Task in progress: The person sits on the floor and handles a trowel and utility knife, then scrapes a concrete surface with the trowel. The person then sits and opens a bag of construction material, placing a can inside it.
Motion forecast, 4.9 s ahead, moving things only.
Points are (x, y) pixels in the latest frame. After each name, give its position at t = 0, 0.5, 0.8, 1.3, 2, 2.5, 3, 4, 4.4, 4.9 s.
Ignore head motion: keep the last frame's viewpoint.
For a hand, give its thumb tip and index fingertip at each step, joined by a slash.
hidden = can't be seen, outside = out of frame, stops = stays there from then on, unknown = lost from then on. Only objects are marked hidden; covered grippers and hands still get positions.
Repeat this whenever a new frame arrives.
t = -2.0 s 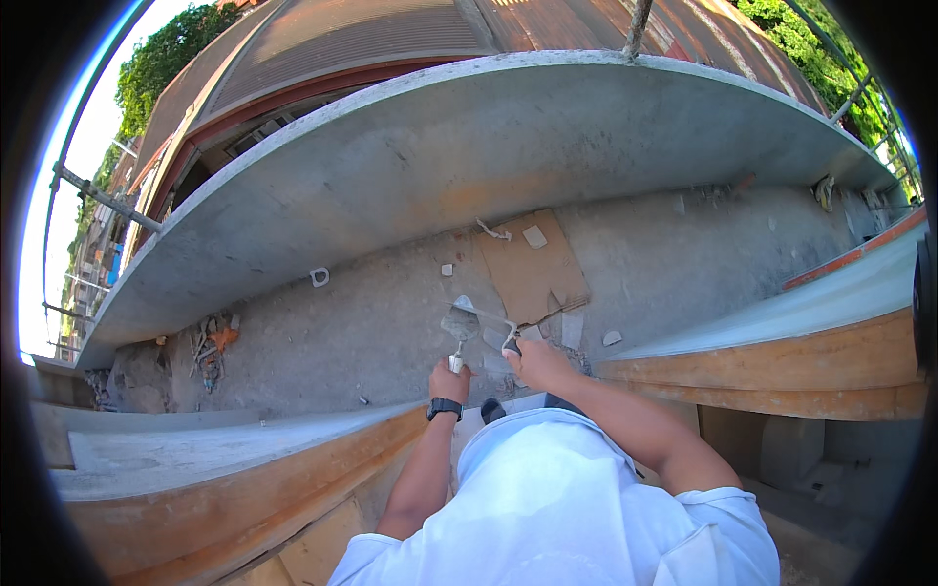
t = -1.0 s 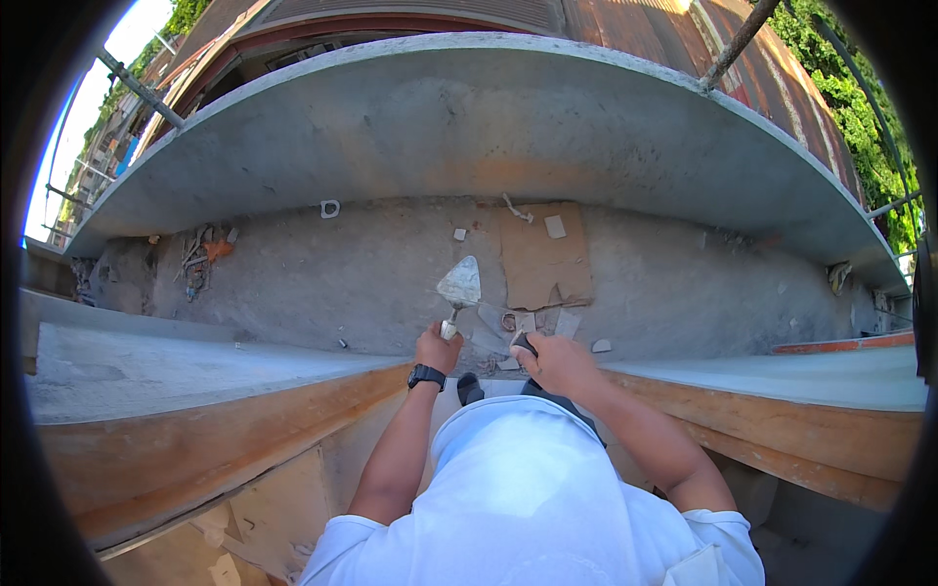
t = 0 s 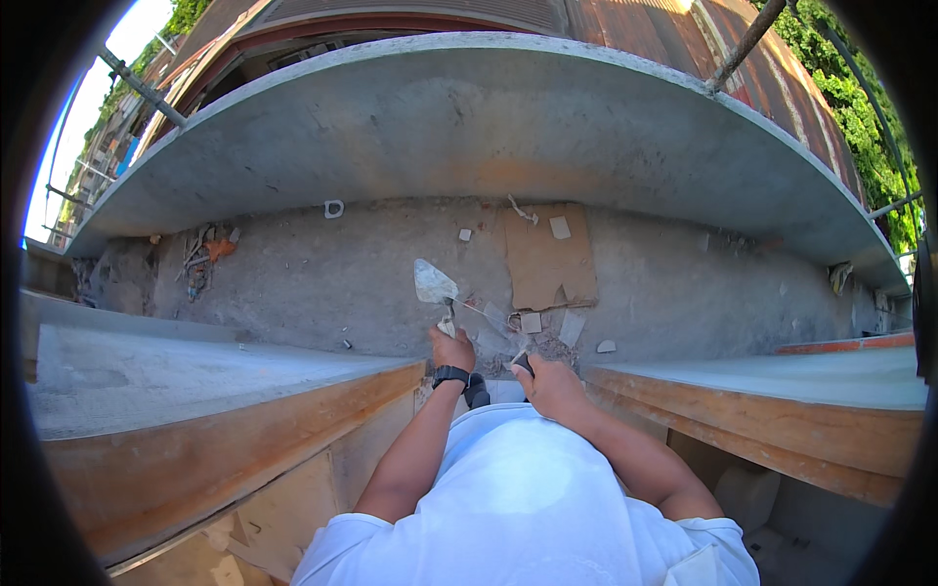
small trowel with pale handle: (438, 289) (444, 284) (446, 282) (455, 286) (454, 287) (490, 279) (497, 290) (510, 299) (499, 291) (515, 313)
large trowel with black and yellow handle: (491, 316) (492, 301) (491, 298) (524, 288) (548, 293) (550, 290) (536, 298) (544, 278) (534, 305) (546, 289)
left hand: (461, 330)/(437, 326) (464, 327)/(439, 319) (464, 326)/(439, 317) (478, 323)/(470, 327) (486, 325)/(482, 332) (496, 313)/(497, 321) (512, 319)/(498, 323) (518, 347)/(502, 331) (505, 344)/(493, 322) (512, 360)/(499, 340)
right hand: (518, 364)/(534, 368) (514, 356)/(529, 360) (511, 352)/(527, 357) (538, 321)/(533, 344) (563, 338)/(554, 351) (558, 338)/(560, 346) (543, 336)/(553, 344) (540, 308)/(538, 316) (534, 326)/(533, 335) (542, 323)/(540, 332)

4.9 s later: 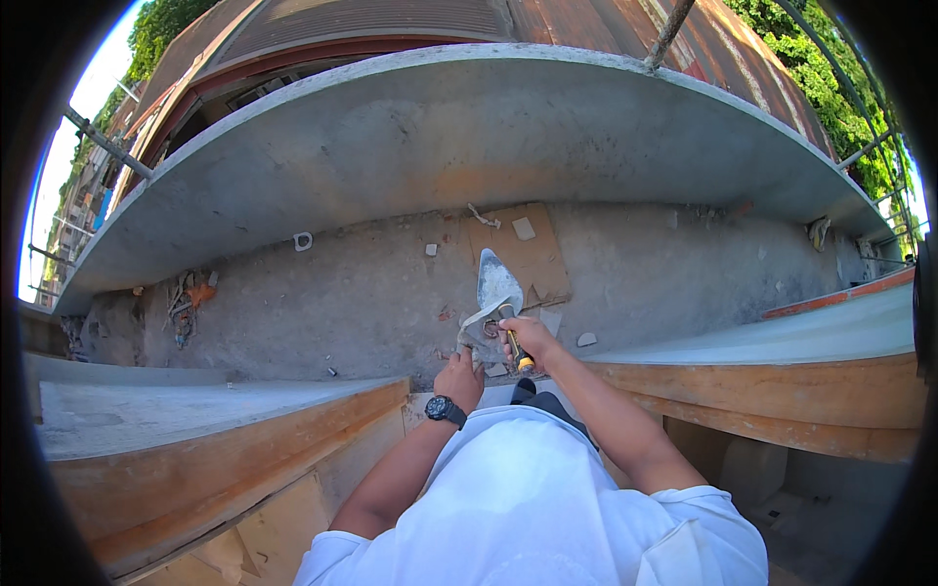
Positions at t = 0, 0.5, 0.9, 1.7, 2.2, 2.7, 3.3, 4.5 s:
small trowel with pale handle: (475, 319) (467, 316) (467, 309) (474, 313) (421, 310) (472, 315) (478, 319) (471, 315)
left hand: (478, 365)/(464, 348) (484, 359)/(466, 345) (473, 356)/(460, 338) (456, 351)/(448, 332) (440, 342)/(425, 332) (484, 361)/(469, 352) (488, 358)/(472, 345) (482, 354)/(469, 343)
right hand: (500, 326)/(500, 334) (491, 321)/(492, 328) (490, 322)/(493, 330) (494, 330)/(491, 337) (503, 332)/(510, 336) (522, 328)/(532, 316) (514, 334)/(521, 332) (508, 336)/(516, 330)

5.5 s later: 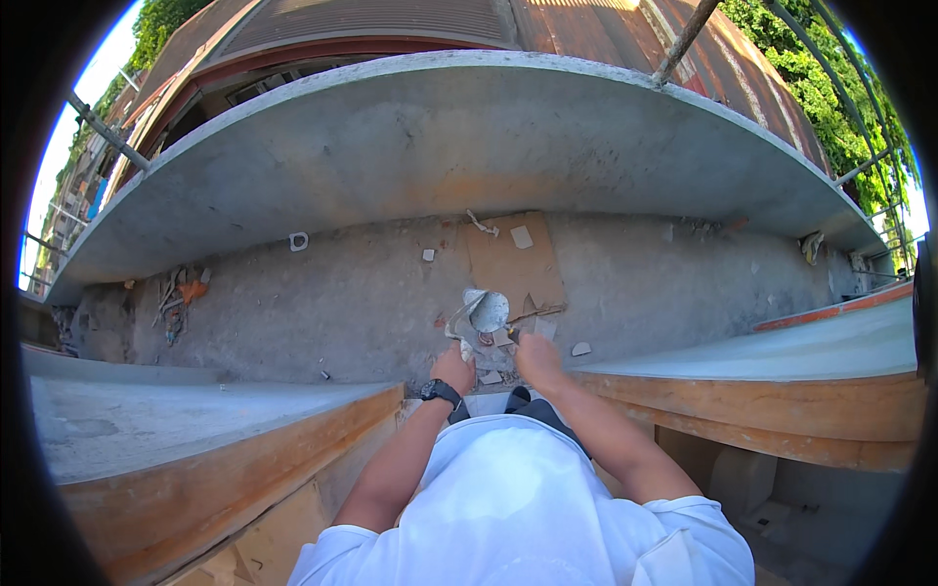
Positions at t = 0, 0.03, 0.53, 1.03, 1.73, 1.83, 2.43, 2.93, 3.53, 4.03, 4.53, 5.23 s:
small trowel with pale handle: (462, 315) (460, 315) (449, 309) (448, 305) (452, 294) (463, 301) (465, 291) (469, 305) (459, 299) (470, 306) (463, 303) (477, 307)
large trowel with black and yellow handle: (490, 312) (489, 312) (487, 305) (490, 307) (499, 303) (502, 301) (509, 280) (504, 294) stops
left hand: (479, 363)/(462, 350) (474, 358)/(457, 347) (463, 353)/(448, 341) (465, 350)/(449, 337) (470, 343)/(455, 329) (470, 346)/(457, 331) (488, 342)/(471, 332) (484, 350)/(470, 347) (472, 344)/(457, 338) (477, 352)/(459, 339) (475, 350)/(458, 337) (485, 356)/(472, 347)
right hand: (522, 346)/(524, 342) (522, 346)/(524, 342) (513, 347)/(521, 339) (518, 347)/(525, 335) (523, 347)/(531, 335) (526, 346)/(534, 334) (532, 327)/(541, 322) (519, 333)/(528, 343) (519, 341)/(529, 349) (517, 339)/(525, 352) (512, 334)/(522, 347) (513, 331)/(521, 342)

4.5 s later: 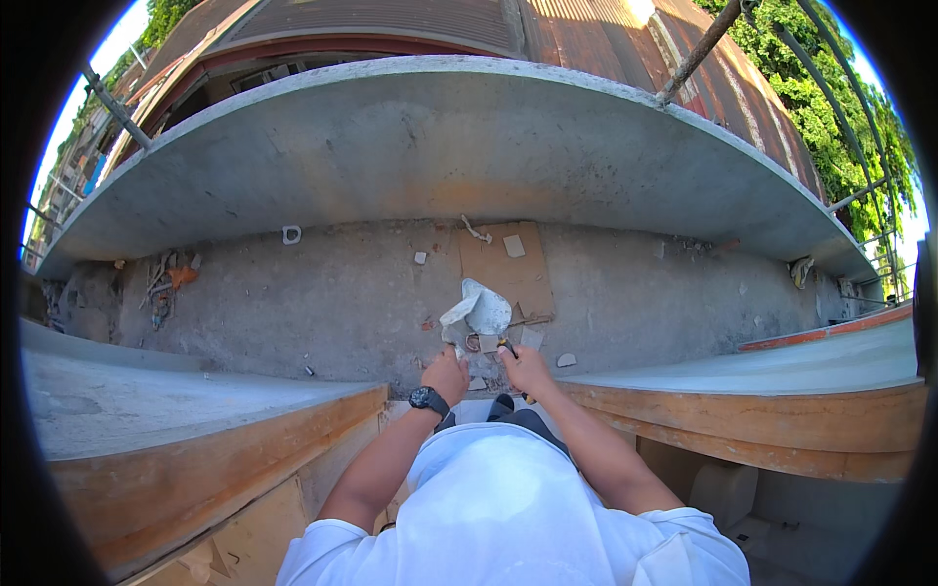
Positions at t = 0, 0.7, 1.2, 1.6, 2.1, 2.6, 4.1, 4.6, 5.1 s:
small trowel with pale handle: (456, 314) (469, 318) (471, 321) (423, 301) (435, 308) (434, 306) (482, 330) (453, 385) (559, 515)
large trowel with black and yellow handle: (490, 312) (495, 311) (488, 306) (509, 303) (472, 331) (534, 291) (516, 335) (562, 475) (538, 564)
left hand: (465, 361)/(449, 347) (474, 367)/(461, 358) (475, 366)/(459, 354) (425, 344)/(412, 330) (436, 356)/(425, 337) (429, 351)/(415, 332) (471, 362)/(462, 353) (446, 391)/(435, 392) (542, 519)/(532, 509)
right hand: (502, 347)/(512, 361) (504, 345)/(510, 355) (494, 343)/(500, 362) (512, 344)/(513, 362) (487, 361)/(496, 381) (529, 318)/(526, 341) (510, 372)/(513, 380) (547, 501)/(551, 506) (529, 559)/(518, 557)

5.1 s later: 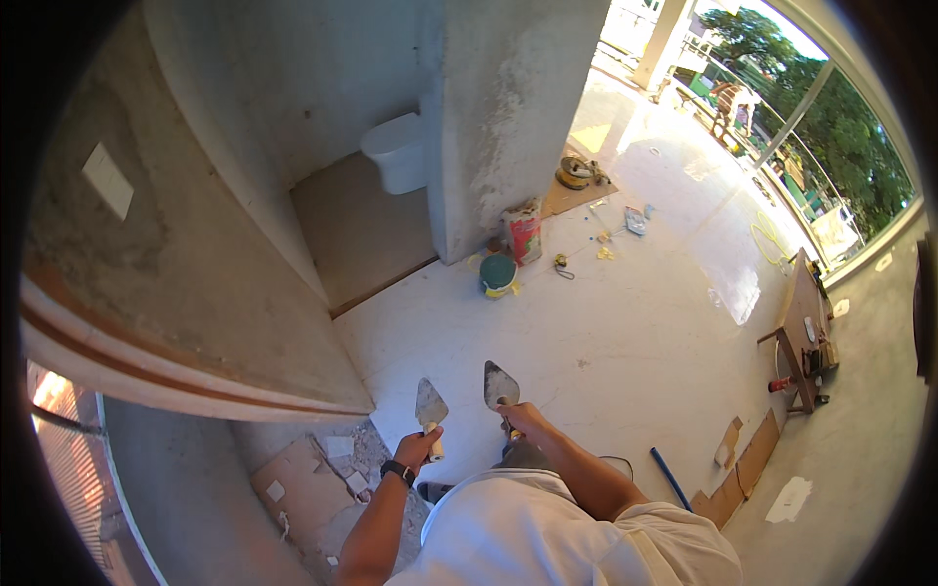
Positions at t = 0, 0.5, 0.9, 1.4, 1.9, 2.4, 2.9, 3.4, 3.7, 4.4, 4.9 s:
small trowel with pale handle: (431, 409) (554, 321) (572, 296) (613, 234) (584, 224) (553, 203) (557, 219) (564, 216) (559, 231) (579, 230) (563, 229)
large trowel with black and yellow handle: (501, 391) (586, 308) (594, 283) (627, 225) (585, 213) (551, 192) (556, 211) (564, 207) (557, 222) (574, 223) (571, 225)
red and white printed bag: (523, 233) (523, 233) (523, 233) (523, 233) (523, 232) (518, 243) (527, 261) (536, 265) (538, 269) (538, 259) (531, 261)
left hand: (440, 429)/(438, 438) (564, 339)/(555, 355) (581, 303)/(575, 322) (552, 247)/(546, 259) (536, 223)/(519, 211) (536, 245)/(536, 243) (537, 255)/(529, 253) (553, 270)/(534, 259) (543, 268)/(526, 254) (528, 231)/(522, 240) (524, 231)/(520, 243)
right hand: (497, 407)/(501, 419) (564, 346)/(566, 344) (586, 311)/(583, 315) (625, 246)/(623, 251) (611, 233)/(606, 232) (583, 208)/(574, 199) (588, 222)/(576, 215) (593, 224)/(583, 215) (588, 236)/(577, 229) (607, 229)/(593, 223) (587, 237)/(581, 231)

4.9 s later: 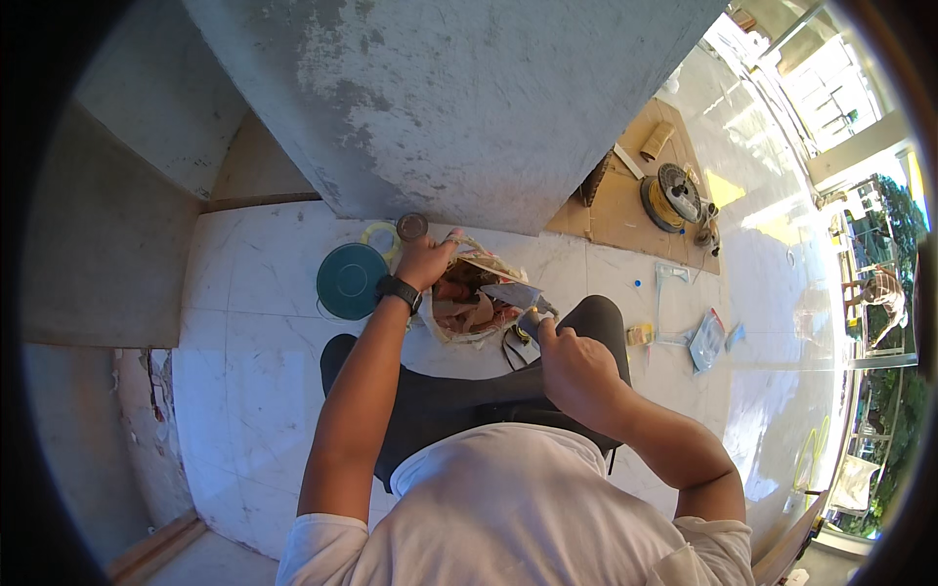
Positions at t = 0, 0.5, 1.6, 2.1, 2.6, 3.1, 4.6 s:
large trowel with black and yellow handle: (538, 306) (517, 302) hidden hidden (489, 317) stops
left hand: (456, 237)/(441, 255) (445, 234)/(433, 261) (455, 257)/(440, 280) (467, 292)/(443, 260) (458, 286)/(435, 262) (452, 285)/(434, 266) (459, 296)/(422, 255)
right hand: (555, 362)/(555, 335) (527, 341)/(529, 329) (494, 320)/(500, 307) (486, 305)/(477, 294) (530, 289)/(524, 280) (513, 313)/(501, 300) (467, 276)/(469, 265)

